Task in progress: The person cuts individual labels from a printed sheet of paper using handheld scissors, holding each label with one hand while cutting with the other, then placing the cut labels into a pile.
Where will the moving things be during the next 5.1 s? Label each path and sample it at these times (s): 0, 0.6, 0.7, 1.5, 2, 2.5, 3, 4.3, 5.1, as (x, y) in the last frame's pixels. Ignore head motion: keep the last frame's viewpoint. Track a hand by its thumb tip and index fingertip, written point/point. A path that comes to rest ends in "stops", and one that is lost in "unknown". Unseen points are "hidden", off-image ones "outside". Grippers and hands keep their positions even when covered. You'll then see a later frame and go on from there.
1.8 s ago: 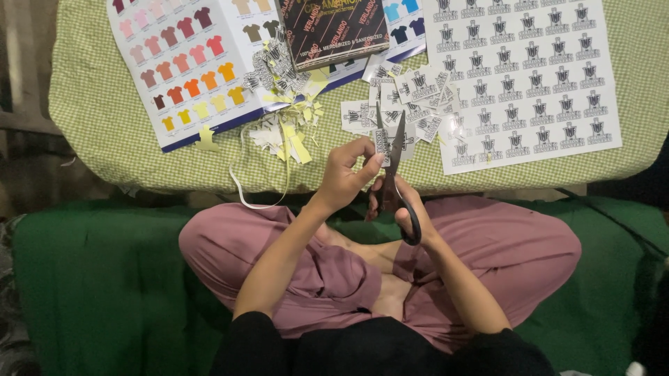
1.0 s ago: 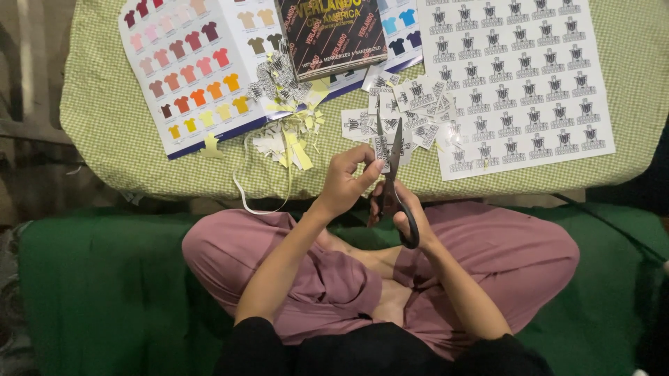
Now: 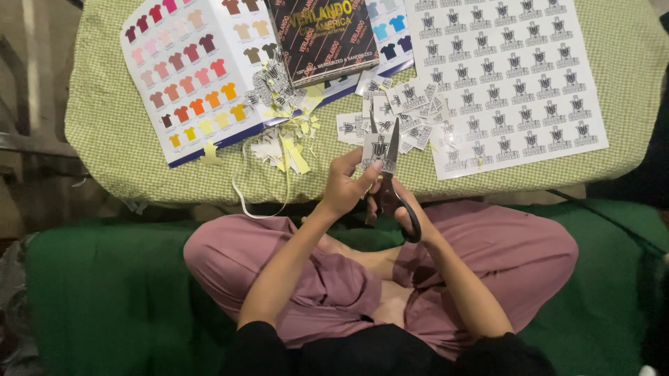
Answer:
right hand: (403, 218)/(364, 192) (403, 212)/(363, 195) (404, 218)/(363, 196) (403, 215)/(366, 195) (393, 214)/(364, 171) (386, 221)/(362, 183) (393, 231)/(365, 187) (392, 229)/(367, 184) (395, 222)/(375, 175)

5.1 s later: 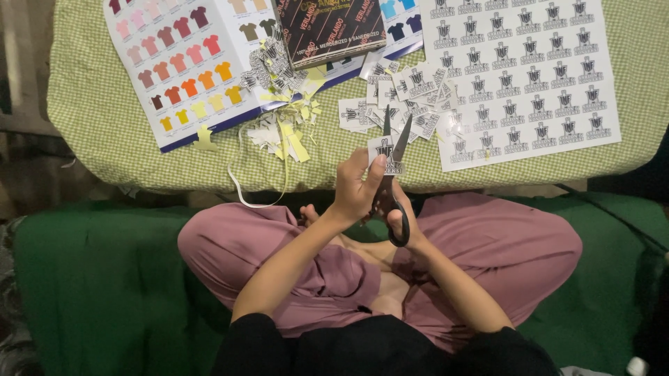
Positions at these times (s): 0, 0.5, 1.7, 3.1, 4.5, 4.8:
black-handled scissors: (390, 181) (390, 180) (389, 177) (408, 163) (428, 147) (387, 167)
small printed paper label: (385, 155) (385, 154) (384, 160) (392, 149) (383, 133) (369, 136)
left hand: (384, 157)/(383, 166) (383, 157)/(382, 170) (379, 153)/(383, 164) (380, 143)/(373, 158) (391, 147)/(385, 146) (363, 131)/(367, 150)
right hand: (399, 216)/(378, 165) (394, 216)/(376, 170) (399, 211)/(365, 169) (409, 191)/(385, 166) (412, 155)/(414, 138) (383, 196)/(371, 170)

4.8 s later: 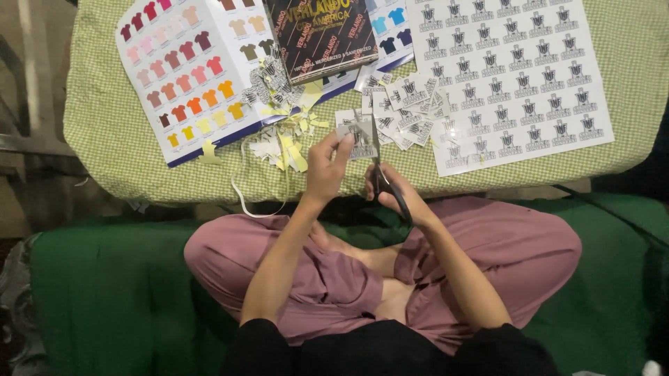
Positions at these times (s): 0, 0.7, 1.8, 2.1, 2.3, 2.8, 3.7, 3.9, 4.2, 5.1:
small printed paper label: (358, 139) (367, 154) (372, 156) (372, 156) (372, 158) (376, 159) stops
left hand: (351, 134)/(357, 153) (367, 146)/(360, 165) (374, 148)/(366, 169) (372, 147)/(366, 169) (373, 144)/(366, 168) (378, 149)/(368, 173) (379, 155)/(375, 175) (376, 154)/(375, 176) (377, 155)/(375, 175) (373, 154)/(378, 151)
right hand: (376, 198)/(365, 174) (369, 198)/(373, 165) (388, 208)/(361, 170) (387, 209)/(363, 167) (393, 209)/(363, 167) (398, 208)/(370, 168) (400, 208)/(381, 169) (402, 207)/(377, 167) (398, 206)/(374, 169) (393, 209)/(364, 170)

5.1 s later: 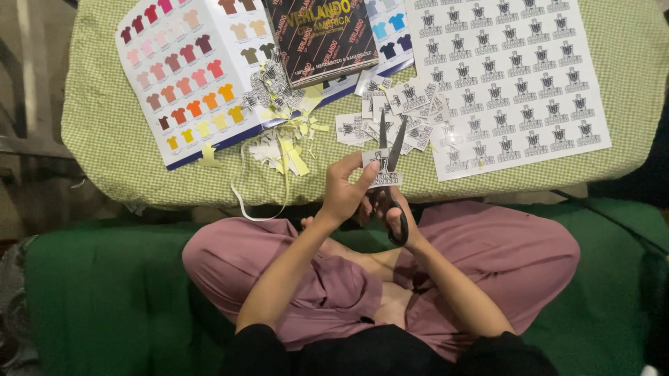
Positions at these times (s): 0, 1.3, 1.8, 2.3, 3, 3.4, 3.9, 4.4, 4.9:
black-handled scissors: (389, 186) (425, 155) (431, 151) (432, 152) (421, 162) (432, 160) (385, 180) stops
small printed paper label: (382, 169) (387, 170) (392, 167) (397, 162) (376, 158) (389, 172) (354, 148) (364, 156) (366, 159)
left hand: (375, 161)/(380, 158) (387, 175)/(391, 147) (395, 181)/(387, 162) (391, 158)/(382, 179) (376, 158)/(364, 173) (401, 181)/(387, 178) (359, 151)/(366, 167) (376, 161)/(370, 173) (380, 162)/(371, 183)
right hand: (396, 218)/(366, 178) (396, 174)/(411, 156) (400, 164)/(416, 150) (398, 168)/(413, 151) (388, 179)/(405, 159) (399, 173)/(415, 160) (372, 213)/(368, 185) (371, 215)/(366, 191) (383, 217)/(367, 177)

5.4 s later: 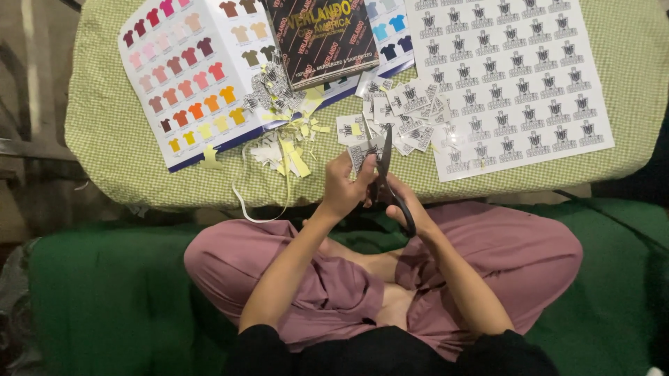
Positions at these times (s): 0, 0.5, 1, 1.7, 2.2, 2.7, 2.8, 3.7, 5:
small printed paper label: (363, 155) (363, 157) (364, 158) (366, 159) (369, 161) (367, 158) (370, 159) (364, 160) (392, 178)
left hand: (380, 157)/(372, 172) (380, 157)/(372, 173) (378, 158)/(374, 172) (381, 161)/(372, 178) (384, 164)/(378, 174) (378, 153)/(376, 167) (381, 156)/(377, 169) (378, 159)/(375, 163) (391, 170)/(392, 182)
right hand: (386, 213)/(366, 172) (386, 214)/(369, 171) (386, 218)/(363, 186) (395, 221)/(361, 172) (397, 219)/(369, 170) (406, 214)/(369, 176) (411, 214)/(371, 181) (393, 216)/(371, 188) (401, 209)/(381, 176)

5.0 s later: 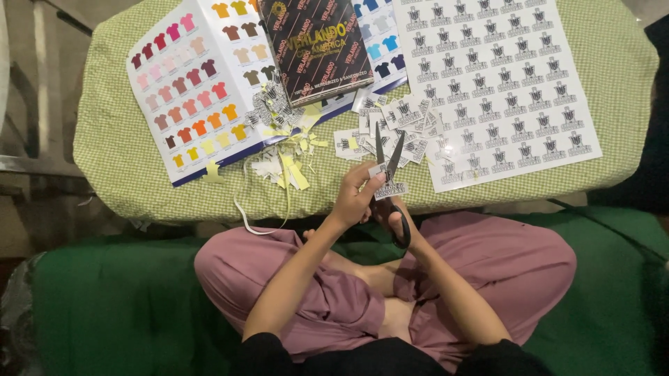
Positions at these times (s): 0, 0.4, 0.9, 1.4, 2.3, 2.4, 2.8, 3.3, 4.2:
black-handled scissors: (390, 190) (390, 191) (387, 186) (424, 158) (382, 181) (381, 181) (380, 182) (381, 185) (385, 188)
small printed paper label: (387, 183) (387, 184) (376, 173) (381, 174) (359, 161) (359, 164) (362, 170) (364, 171) (372, 177)
left hand: (386, 175)/(387, 187) (383, 172)/(384, 187) (375, 165)/(374, 176) (385, 179)/(376, 178) (367, 160)/(362, 174) (368, 161)/(363, 176) (374, 165)/(369, 178) (374, 167)/(370, 179) (376, 171)/(368, 185)
right hand: (398, 216)/(378, 184) (398, 218)/(375, 187) (396, 213)/(369, 188) (391, 175)/(409, 159) (378, 206)/(374, 172) (375, 209)/(370, 175) (379, 211)/(375, 169) (383, 210)/(376, 169) (389, 216)/(380, 169)

